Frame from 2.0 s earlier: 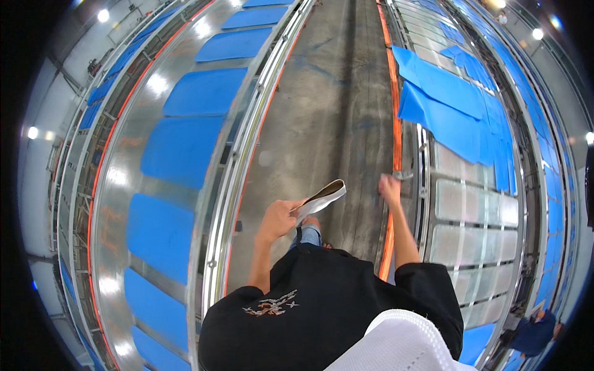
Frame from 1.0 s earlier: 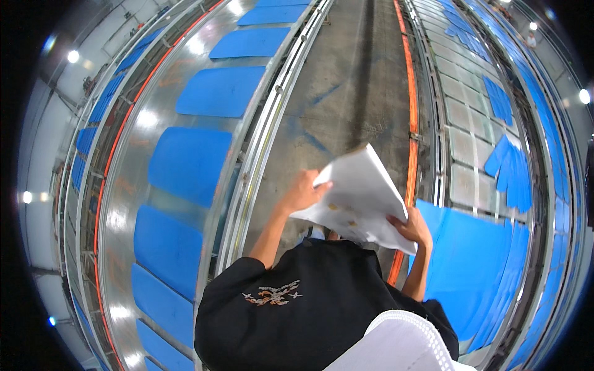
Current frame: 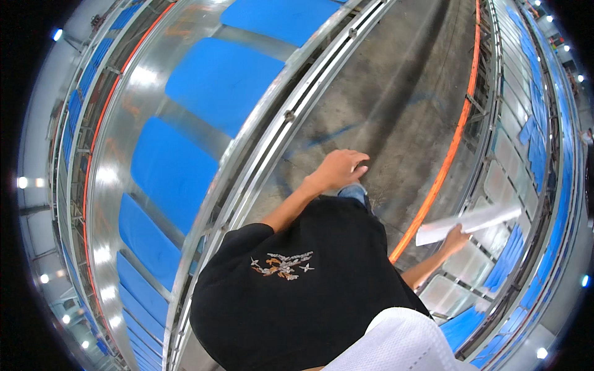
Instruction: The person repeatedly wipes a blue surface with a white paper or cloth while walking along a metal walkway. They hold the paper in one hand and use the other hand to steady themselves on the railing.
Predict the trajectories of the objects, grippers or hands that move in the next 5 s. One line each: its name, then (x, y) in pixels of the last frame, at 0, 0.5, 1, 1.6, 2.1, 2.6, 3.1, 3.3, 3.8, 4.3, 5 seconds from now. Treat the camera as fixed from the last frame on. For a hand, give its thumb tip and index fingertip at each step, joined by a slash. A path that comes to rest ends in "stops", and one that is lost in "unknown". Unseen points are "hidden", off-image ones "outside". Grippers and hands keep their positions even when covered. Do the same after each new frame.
folded white paper sheet: (467, 224) (410, 10) outside outside outside outside outside outside outside outside outside
left hand: (366, 173)/(366, 163) (359, 47)/(358, 46) (325, 41)/(309, 40) (320, 47)/(304, 51) (320, 51)/(304, 54) (324, 46)/(310, 49) (271, 61)/(256, 79) (278, 62)/(261, 76) (287, 57)/(266, 77) (300, 56)/(268, 72) (300, 58)/(266, 73)
right hand: (460, 225)/(471, 229) (451, 24)/(454, 25) outside outside outside outside outside outside outside outside outside

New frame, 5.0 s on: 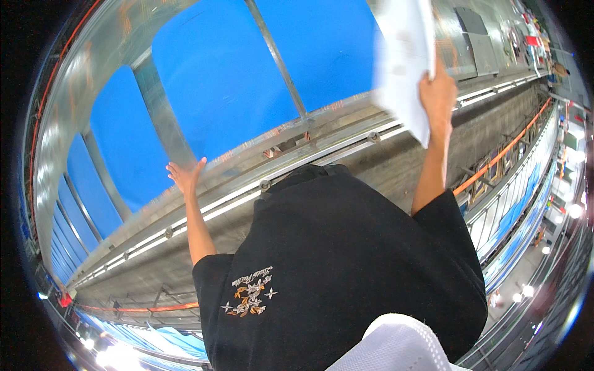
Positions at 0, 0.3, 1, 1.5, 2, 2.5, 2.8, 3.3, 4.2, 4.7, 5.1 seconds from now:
folded white paper sheet: (406, 60) (256, 80) (183, 155) (168, 163) (174, 130) (221, 98) (206, 122) (169, 152) (202, 119) (135, 166) (120, 197)
left hand: (205, 161)/(169, 162) (203, 159)/(168, 160) (199, 167)/(169, 164) (191, 181)/(174, 168) (168, 188)/(154, 184) (168, 187)/(154, 182) unknown
right hand: (424, 72)/(430, 51) (303, 116)/(292, 79) (237, 143)/(235, 117) (201, 173)/(207, 153) (199, 163)/(191, 131) (239, 141)/(234, 98) (243, 125)/(237, 92) (209, 150)/(207, 123) (217, 156)/(221, 132) (146, 190)/(144, 168) (130, 214)/(120, 194)

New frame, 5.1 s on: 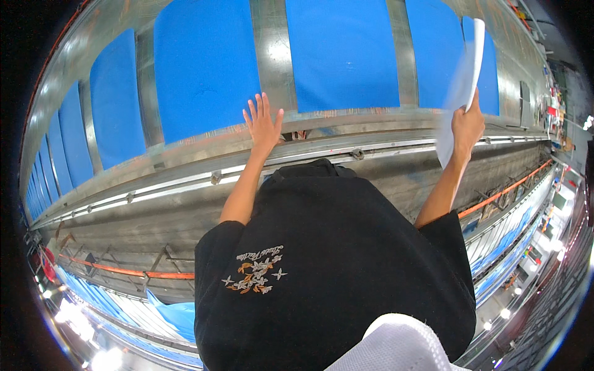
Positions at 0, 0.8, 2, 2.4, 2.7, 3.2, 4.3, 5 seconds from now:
folded white paper sheet: (464, 88) (332, 80) (286, 98) (245, 77) (220, 95) (190, 107) (321, 98) (309, 63)
left hand: (282, 113)/(265, 95) (275, 115)/(259, 96) (249, 136)/(237, 117) (161, 142)/(142, 136) (157, 149)/(147, 138) (164, 152)/(151, 139) (205, 118)/(200, 97) (178, 126)/(167, 107)
right hand: (460, 105)/(470, 87) (376, 106)/(375, 90) (362, 114)/(366, 94) (249, 114)/(262, 93) (243, 114)/(251, 83) (211, 119)/(225, 94) (316, 150)/(340, 148) (293, 100)/(310, 87)

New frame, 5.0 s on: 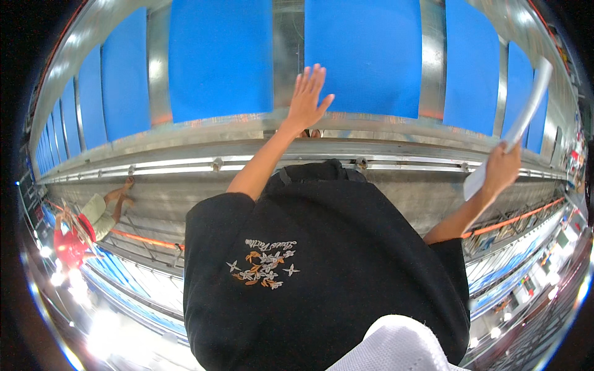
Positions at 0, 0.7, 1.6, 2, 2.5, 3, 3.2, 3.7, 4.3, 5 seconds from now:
folded white paper sheet: (518, 125) (294, 39) (257, 46) (213, 64) (186, 93) (135, 118) (120, 70) (101, 103) (92, 93) (83, 93)
left hand: (333, 96)/(322, 70) (201, 112)/(191, 98) (178, 110)/(169, 96) (184, 120)/(180, 105) (182, 135)/(179, 120) (136, 138)/(125, 130) (117, 134)/(107, 132) (116, 134)/(109, 128) stops
right hand: (502, 140)/(508, 135) (307, 85)/(335, 69) (257, 70)/(284, 40) (239, 84)/(267, 63) (216, 102)/(249, 79) (142, 127)/(167, 101) (118, 100)/(128, 77) (94, 119)/(93, 99) (87, 107)/(90, 89) (91, 115)/(90, 98)

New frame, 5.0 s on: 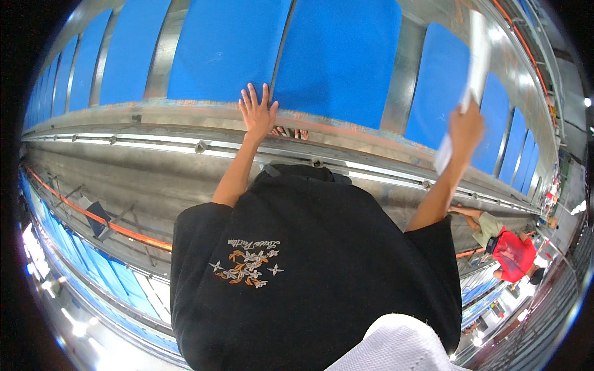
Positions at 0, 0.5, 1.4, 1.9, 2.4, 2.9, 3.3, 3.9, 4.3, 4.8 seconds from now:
folded white paper sheet: (471, 83) (476, 75) (168, 81) (159, 74) (181, 58) (185, 55) (153, 16) (98, 36) (100, 62) (96, 74)
left hand: (276, 103)/(266, 85) (239, 92)/(230, 80) (179, 106)/(178, 92) (158, 93)/(148, 82) (164, 96)/(153, 85) (161, 104)/(153, 93) (124, 95)/(118, 89) (110, 109)/(109, 98) (96, 95)/(92, 88) (97, 98)/(92, 91)
right hand: (457, 106)/(467, 92) (454, 94)/(472, 89) (192, 68)/(212, 56) (182, 70)/(200, 55) (201, 70)/(218, 53) (194, 74)/(211, 56) (147, 41)/(161, 19) (97, 61)/(101, 39) (91, 68)/(99, 54) (90, 74)/(100, 62)

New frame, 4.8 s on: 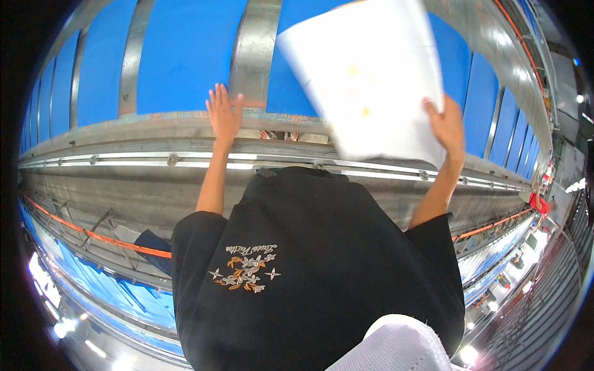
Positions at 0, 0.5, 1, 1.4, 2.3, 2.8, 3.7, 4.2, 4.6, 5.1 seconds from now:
folded white paper sheet: (367, 82) (334, 93) (293, 105) (323, 12) (176, 44) (154, 69) (150, 58) (82, 28) (70, 92) (69, 103)
left hand: (240, 97)/(220, 85) (247, 108)/(232, 91) (233, 114)/(222, 101) (167, 101)/(153, 92) (133, 103)/(128, 92) (129, 115)/(122, 107) (137, 119)/(127, 109) (94, 118)/(90, 110) (91, 132)/(87, 121) (73, 131)/(76, 122)
right hand: (424, 101)/(428, 91) (406, 111)/(405, 96) (374, 115)/(380, 102) (312, 50)/(332, 37) (188, 53)/(203, 37) (170, 70)/(187, 56) (157, 84)/(169, 66) (89, 65)/(95, 47) (59, 105)/(65, 95) (58, 106)/(64, 99)

